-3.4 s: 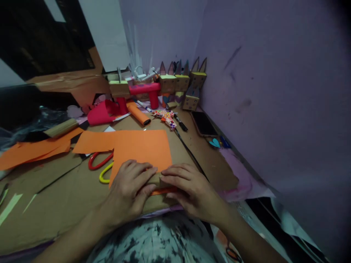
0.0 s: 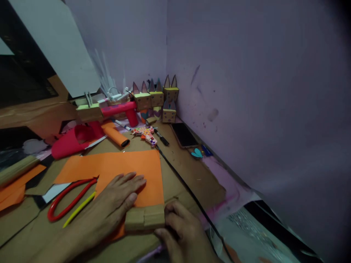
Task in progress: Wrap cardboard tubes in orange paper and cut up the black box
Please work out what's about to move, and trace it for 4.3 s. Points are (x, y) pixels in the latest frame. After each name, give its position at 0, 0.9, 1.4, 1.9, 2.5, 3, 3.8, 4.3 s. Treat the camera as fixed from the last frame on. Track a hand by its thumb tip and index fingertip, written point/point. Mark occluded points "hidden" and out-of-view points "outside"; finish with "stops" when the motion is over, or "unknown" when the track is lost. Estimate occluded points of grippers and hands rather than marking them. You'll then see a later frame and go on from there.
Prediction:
orange paper sheet: (123, 169) (124, 176) (130, 174) (127, 170) (119, 172) (114, 180) (110, 180) (111, 182)
short cardboard tube: (145, 218) (153, 218) (155, 214) (155, 210) (154, 204) (141, 206) (143, 203) (144, 202)
left hand: (134, 194)/(147, 180) (146, 229)/(155, 207) (152, 230)/(156, 204) unknown
right hand: (162, 232)/(157, 236) (163, 231)/(160, 238) (185, 197)/(169, 181) (168, 183)/(159, 185) (153, 218)/(148, 200) (150, 215)/(145, 204) (150, 211)/(146, 190) (143, 143)/(149, 143)

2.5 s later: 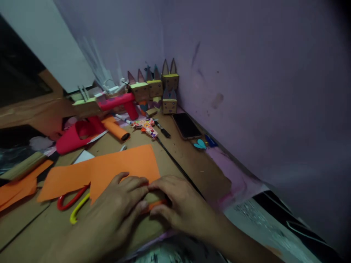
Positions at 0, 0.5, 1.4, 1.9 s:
orange paper sheet: (115, 167) (113, 174) stops
short cardboard tube: (152, 197) (140, 199) (143, 195) (143, 195)
left hand: (142, 200)/(150, 188) (123, 210)/(132, 205) (125, 214)/(126, 216) (122, 217)/(126, 215)
right hand: (151, 211)/(147, 193) (148, 207)/(144, 197) (148, 204)/(145, 183) (143, 136)/(149, 135)

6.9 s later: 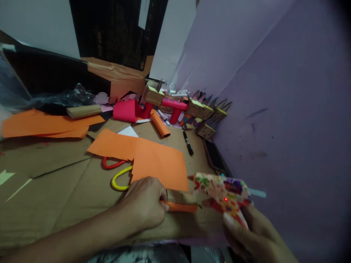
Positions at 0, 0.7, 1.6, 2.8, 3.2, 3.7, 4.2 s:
orange paper sheet: (154, 162) (155, 160) (156, 161) (166, 161) (163, 179) (162, 180) (165, 159)
short cardboard tube: (180, 197) (179, 195) (180, 193) (185, 200) (184, 201) (184, 203) (188, 200)
floral hot glue gun: (224, 194) (191, 130) (192, 137) stops
left hand: (163, 207)/(163, 211) (161, 205)/(159, 209) (162, 203)/(159, 209) (171, 201)/(163, 207) (174, 158)/(172, 150) (172, 155)/(169, 155) (180, 203)/(190, 192)
right hand: (220, 209)/(208, 203) (195, 128)/(193, 131) (190, 137)/(192, 139) (185, 214)/(196, 178) (187, 217)/(196, 180) (186, 217)/(192, 181) (186, 212)/(191, 179)

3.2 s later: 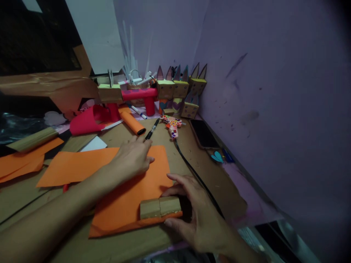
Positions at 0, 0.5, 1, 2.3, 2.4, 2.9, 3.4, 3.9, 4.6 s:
orange paper sheet: (129, 190) (129, 191) (124, 167) (123, 167) (122, 167) (123, 168) (118, 167) (124, 167) (127, 165)
short cardboard tube: (160, 207) (160, 210) (162, 206) (170, 199) (170, 198) (166, 188) hidden hidden hidden
left hand: (152, 156)/(151, 146) (151, 153)/(148, 154) (147, 216)/(158, 198) (158, 213)/(165, 201) (158, 215)/(164, 204) (155, 198)/(160, 197) (157, 189)/(164, 172) (153, 202)/(161, 192) (153, 200)/(157, 196)
right hand: (169, 224)/(170, 177) (167, 224)/(166, 180) (165, 219)/(167, 177) (164, 218)/(169, 169) (164, 223)/(169, 167) (176, 171)/(167, 153) (170, 207)/(164, 201) (175, 184)/(167, 185) (157, 153)/(156, 151)

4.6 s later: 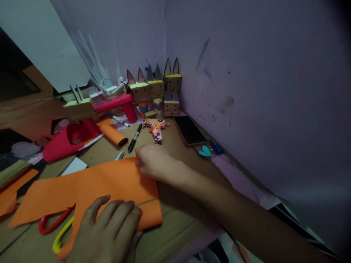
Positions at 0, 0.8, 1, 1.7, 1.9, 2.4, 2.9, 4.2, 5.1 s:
orange paper sheet: (104, 186) (116, 175) (118, 170) (114, 169) (111, 169) (107, 171) (93, 179) (95, 182) (105, 192)
left hand: (136, 220)/(141, 213) (133, 210)/(142, 202) (134, 207)/(146, 199) (148, 208)/(145, 191) (151, 207)/(146, 190) (146, 197)/(145, 184) (138, 193)/(144, 184) (141, 225)/(136, 186) (82, 196)/(84, 185)
right hand: (140, 163)/(140, 161) (142, 161)/(142, 160) (143, 161)/(142, 159) (143, 161)/(141, 159) (143, 160)/(141, 159) (144, 160)/(142, 160) (148, 167)/(138, 159) (146, 212)/(126, 200) (150, 201)/(153, 179)

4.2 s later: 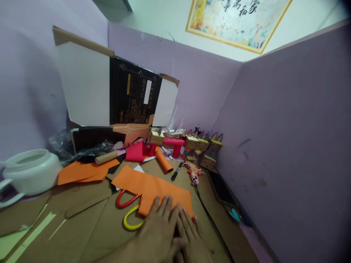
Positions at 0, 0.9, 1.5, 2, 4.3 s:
orange paper sheet: (154, 188) (164, 199) (174, 190) (169, 190) (160, 212)
left hand: (184, 242)/(181, 208) (154, 193)/(149, 186) (170, 214)/(172, 197) (164, 213)/(165, 204) unknown
right hand: (175, 240)/(175, 215) (194, 226)/(197, 210) (192, 237)/(188, 255) (196, 246)/(202, 210) (178, 208)/(181, 209)

